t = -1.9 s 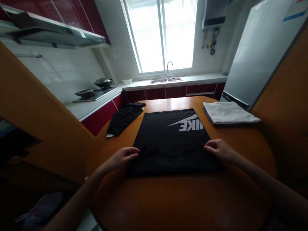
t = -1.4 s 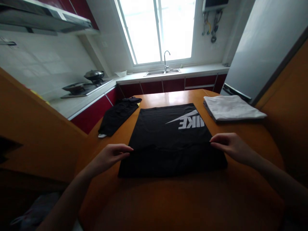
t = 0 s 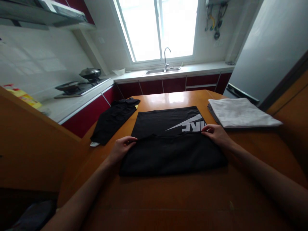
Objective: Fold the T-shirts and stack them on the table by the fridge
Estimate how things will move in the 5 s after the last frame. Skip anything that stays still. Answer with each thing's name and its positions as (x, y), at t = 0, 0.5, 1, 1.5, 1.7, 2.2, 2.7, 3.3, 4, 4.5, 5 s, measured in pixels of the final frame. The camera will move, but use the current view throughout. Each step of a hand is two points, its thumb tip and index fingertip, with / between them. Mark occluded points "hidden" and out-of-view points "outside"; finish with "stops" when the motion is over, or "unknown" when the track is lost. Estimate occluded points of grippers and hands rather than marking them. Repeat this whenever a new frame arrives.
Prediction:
left hand: (137, 142)/(137, 140) (137, 140)/(137, 138) (137, 140)/(137, 136) (149, 158)/(153, 147) (148, 159)/(152, 147) (150, 160)/(154, 146) (127, 141)/(128, 141) (134, 139)/(133, 139) (144, 143)/(145, 136) (149, 148)/(150, 139) (121, 180)/(128, 174)
right hand: (201, 132)/(202, 133) (200, 130)/(201, 130) (202, 129)/(201, 128) (198, 147)/(193, 139) (199, 150)/(195, 140) (195, 148)/(193, 136) (208, 134)/(207, 132) (205, 131)/(205, 132) (198, 135)/(195, 126) (194, 143)/(192, 134) (220, 167)/(214, 165)

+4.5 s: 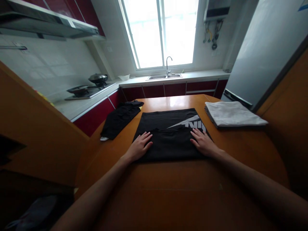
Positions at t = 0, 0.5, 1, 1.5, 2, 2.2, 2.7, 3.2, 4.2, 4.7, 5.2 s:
black Nike T-shirt: (171, 134) (171, 134) (171, 138) (174, 152) (172, 153) (173, 153) stops
left hand: (152, 142)/(153, 135) (128, 166)/(134, 162) (125, 172)/(132, 171) (125, 163)/(127, 162) (137, 149)/(136, 150) (137, 152)/(135, 153) (137, 150)/(135, 150) (147, 159)/(150, 147) (157, 164)/(157, 149) (166, 178)/(167, 159) (148, 178)/(150, 161)
right hand: (191, 138)/(190, 131) (213, 158)/(208, 156) (220, 161)/(216, 164) (220, 155)/(217, 155) (204, 140)/(206, 142) (204, 140)/(206, 143) (202, 136)/(203, 139) (199, 147)/(194, 141) (191, 152)/(192, 139) (187, 170)/(184, 152) (200, 176)/(193, 157)

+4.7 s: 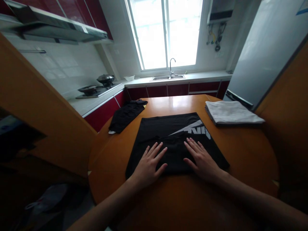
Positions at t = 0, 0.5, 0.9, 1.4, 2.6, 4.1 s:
black Nike T-shirt: (173, 143) (173, 143) (173, 143) (173, 143) (176, 149) (174, 144)
left hand: (166, 165)/(167, 149) (150, 163)/(152, 149) (120, 172)/(124, 164) (125, 180)/(126, 176) (119, 187)/(126, 186) (142, 131)/(142, 132)
right hand: (185, 159)/(183, 144) (196, 164)/(190, 148) (224, 174)/(216, 156) (225, 175)/(216, 159) (238, 174)/(232, 175) (203, 123)/(202, 124)

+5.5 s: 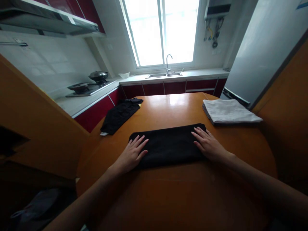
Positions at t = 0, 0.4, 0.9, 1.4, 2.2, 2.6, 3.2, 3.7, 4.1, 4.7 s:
black Nike T-shirt: (170, 146) (170, 146) (170, 146) (170, 146) (170, 147) (170, 140) (168, 118) (169, 135) stops
left hand: (148, 150)/(150, 139) (172, 150)/(173, 139) (166, 143)/(165, 133) (157, 138)/(155, 130) (142, 136)/(138, 134) (137, 130)/(134, 129) (129, 130)/(131, 128) (132, 152)/(135, 148) (130, 150)/(133, 149) (151, 133)/(154, 128)
right hand: (194, 141)/(190, 132) (176, 147)/(173, 136) (176, 142)/(176, 132) (187, 130)/(189, 123) (195, 128)/(196, 126) (196, 120)/(199, 121) (204, 118)/(203, 118) (206, 144)/(204, 142) (207, 141)/(207, 142) (187, 128)/(184, 123)

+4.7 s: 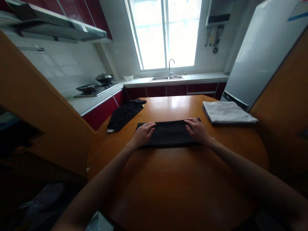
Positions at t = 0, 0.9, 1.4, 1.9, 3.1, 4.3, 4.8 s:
left hand: (154, 130)/(156, 126) (172, 129)/(170, 123) (172, 129)/(170, 123) (170, 126)/(167, 121) (180, 133)/(177, 126) (141, 127)/(139, 125) (138, 122)/(139, 120)
right hand: (187, 127)/(184, 122) (176, 127)/(180, 121) (187, 120)/(191, 114) (182, 125)/(186, 120) (203, 117)/(202, 117) (196, 122)/(195, 121) (194, 117)/(197, 115)

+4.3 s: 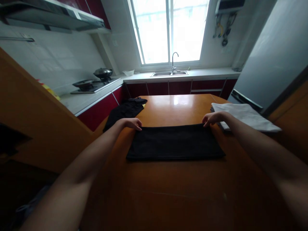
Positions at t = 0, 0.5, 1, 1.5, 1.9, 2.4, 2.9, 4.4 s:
black Nike T-shirt: (175, 142) (174, 137) (170, 115) (175, 151) (174, 151) stops
left hand: (141, 131)/(140, 129) (138, 128)/(139, 125) (130, 124)/(132, 122) (128, 171)/(135, 166) (175, 138)/(174, 131) (180, 140)/(177, 131) (184, 142)/(179, 130) (199, 155)/(200, 144)
right hand: (205, 128)/(203, 126) (203, 122)/(206, 120) (213, 111)/(210, 112) (226, 165)/(220, 163) (183, 137)/(183, 127) (186, 134)/(188, 126) (210, 137)/(214, 141) (209, 139)/(216, 139)

